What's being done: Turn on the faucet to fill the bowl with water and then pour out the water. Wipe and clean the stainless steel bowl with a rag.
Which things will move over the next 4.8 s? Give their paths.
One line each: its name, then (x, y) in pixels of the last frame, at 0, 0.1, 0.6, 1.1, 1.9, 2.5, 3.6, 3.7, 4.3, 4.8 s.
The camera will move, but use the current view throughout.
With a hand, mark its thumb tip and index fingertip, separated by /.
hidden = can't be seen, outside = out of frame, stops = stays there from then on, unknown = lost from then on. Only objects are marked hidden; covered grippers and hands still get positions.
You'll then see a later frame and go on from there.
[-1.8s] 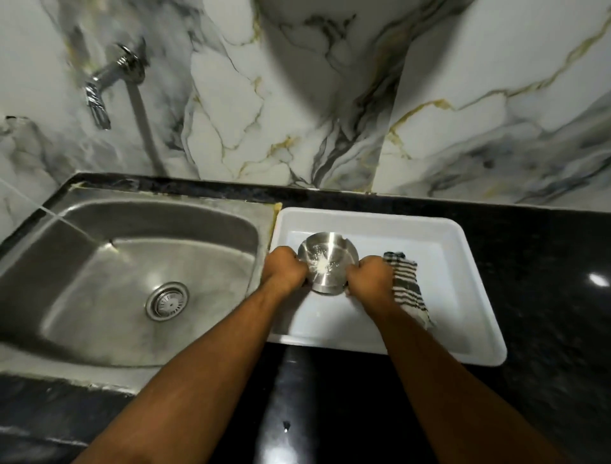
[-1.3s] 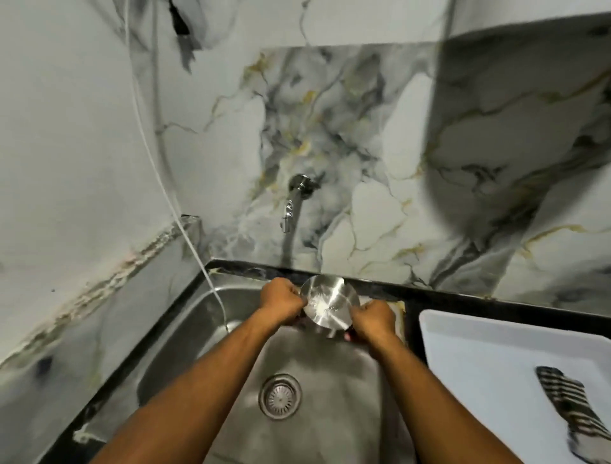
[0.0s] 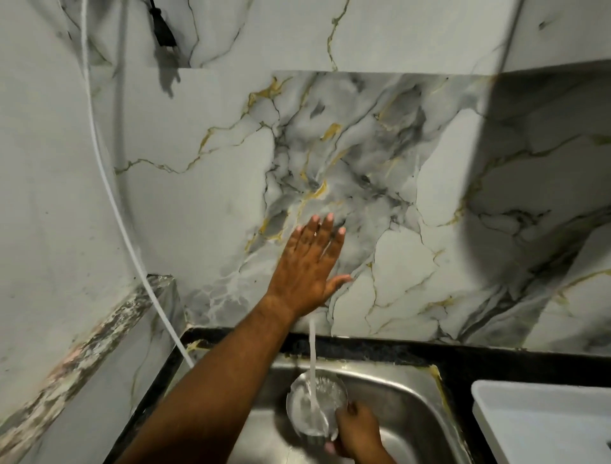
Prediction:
stainless steel bowl: (316, 406) (317, 396) (306, 383) (317, 389) (326, 410) (340, 404) (373, 410) (390, 406) (463, 412) (428, 423)
left hand: (349, 274)/(336, 227) (352, 270)/(338, 223) (343, 261)/(328, 222) (357, 263)/(346, 223) (363, 266)/(330, 224) (362, 268)/(327, 225) (356, 277)/(324, 234) (352, 306)/(320, 272) (435, 378)/(449, 385) (409, 397)/(409, 395)
right hand: (341, 409)/(337, 415) (334, 403)/(331, 413) (324, 391)/(316, 393) (336, 395)/(331, 396) (348, 415)/(343, 418) (359, 408)/(353, 410) (384, 413)/(384, 407) (413, 415)/(417, 427) outside outside

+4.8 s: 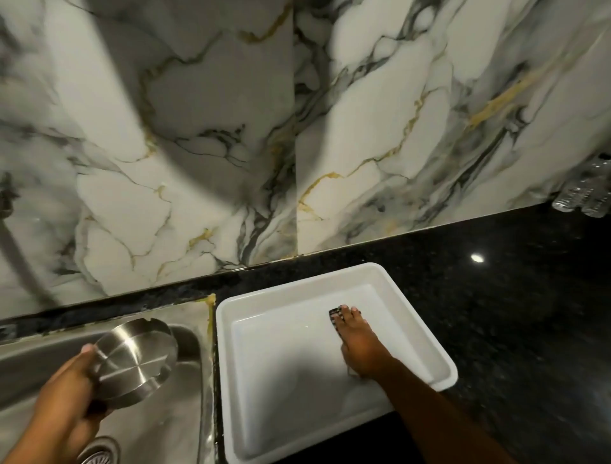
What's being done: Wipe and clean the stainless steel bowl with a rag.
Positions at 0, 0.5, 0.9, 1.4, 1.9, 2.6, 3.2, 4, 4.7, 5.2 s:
stainless steel bowl: (134, 362) (61, 371) outside outside outside outside outside outside outside outside
black and white striped rag: (342, 327) (44, 396) outside outside outside outside outside outside outside outside
left hand: (99, 349)/(116, 343) (7, 358)/(34, 344) outside outside outside outside outside outside outside outside
right hand: (348, 340)/(341, 310) (108, 344)/(93, 314) outside outside outside outside outside outside outside outside

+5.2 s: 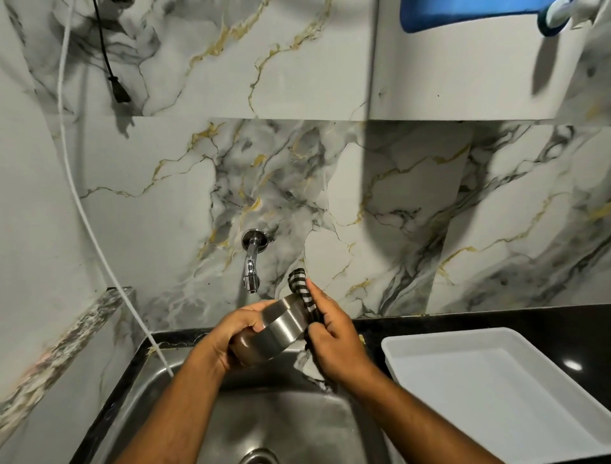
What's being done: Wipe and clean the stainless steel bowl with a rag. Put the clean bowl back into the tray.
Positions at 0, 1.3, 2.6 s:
stainless steel bowl: (271, 330) (315, 337) (463, 374)
black and white striped rag: (308, 325) (359, 343) (536, 385)
left hand: (267, 328)/(285, 308) (307, 333)/(325, 319) (437, 366)/(447, 353)
right hand: (312, 323)/(306, 275) (357, 333)/(341, 295) (492, 364)/(479, 364)

